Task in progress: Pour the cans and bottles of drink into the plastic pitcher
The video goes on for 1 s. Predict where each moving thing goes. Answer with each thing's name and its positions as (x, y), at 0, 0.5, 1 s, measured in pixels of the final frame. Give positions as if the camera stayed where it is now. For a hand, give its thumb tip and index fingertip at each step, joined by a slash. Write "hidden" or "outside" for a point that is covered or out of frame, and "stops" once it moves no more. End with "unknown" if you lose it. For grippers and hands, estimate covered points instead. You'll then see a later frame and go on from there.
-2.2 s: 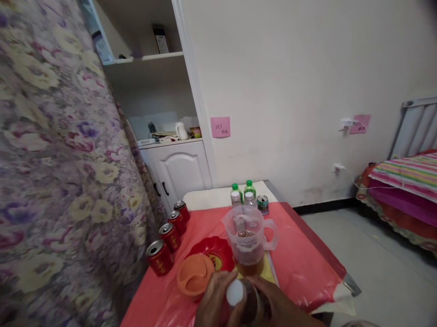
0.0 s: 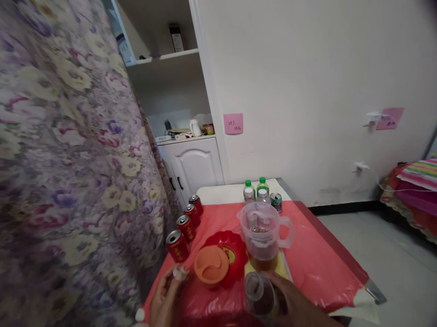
clear tea bottle with white and yellow label: (262, 297) (259, 295) (297, 296)
right hand: (268, 326)/(254, 280) (262, 324)/(250, 280) (302, 326)/(289, 275)

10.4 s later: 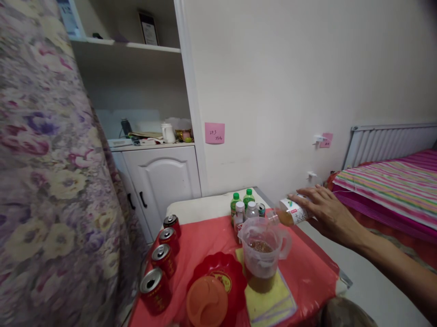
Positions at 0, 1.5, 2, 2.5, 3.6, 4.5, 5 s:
clear tea bottle with white and yellow label: (292, 211) (286, 202) (276, 202) (270, 208) (289, 212) (293, 214) (307, 274)
white bottle cap: hidden hidden (203, 280) hidden (196, 290) (197, 293) (201, 296)
right hand: (308, 209)/(290, 198) (294, 201)/(272, 196) (283, 203)/(262, 200) (278, 208)/(260, 205) (299, 212)/(275, 207) (307, 215)/(281, 208) (306, 302)/(300, 250)

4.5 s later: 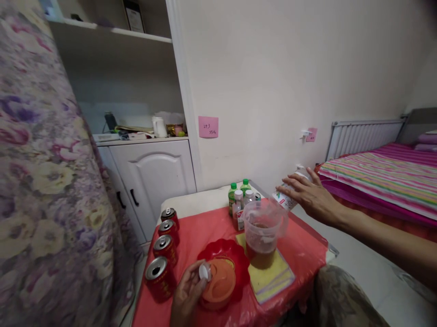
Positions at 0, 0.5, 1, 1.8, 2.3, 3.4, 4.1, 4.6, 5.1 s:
clear tea bottle with white and yellow label: (289, 193) (304, 238) (257, 315) (259, 316) (259, 321) (258, 320) (258, 317) (257, 325) (255, 323)
white bottle cap: (204, 272) (208, 274) (221, 288) (227, 297) (229, 295) stops
left hand: (204, 276)/(201, 263) (210, 281)/(208, 266) (223, 299)/(223, 278) (234, 303)/(231, 301) (232, 301)/(234, 288) (230, 299)/(233, 286) (230, 297)/(232, 288) (231, 302)/(236, 287) (224, 295)/(225, 278)
right hand: (301, 192)/(278, 189) (305, 259)/(297, 221) outside/(255, 295) outside/(258, 293) outside/(256, 301) outside/(256, 299) outside/(257, 298) outside/(256, 307) outside/(251, 306)

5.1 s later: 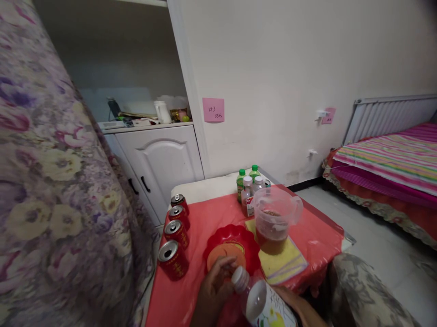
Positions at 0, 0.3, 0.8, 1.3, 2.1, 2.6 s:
clear tea bottle with white and yellow label: (266, 305) (267, 304) (267, 303) (266, 303) (260, 300) (255, 297)
white bottle cap: (239, 277) (240, 276) (240, 276) (239, 276) (238, 279) (234, 265)
left hand: (234, 280)/(234, 262) (237, 282)/(237, 268) (238, 284)/(237, 263) (239, 284)/(235, 261) (238, 289)/(233, 267) (215, 277)/(222, 257)

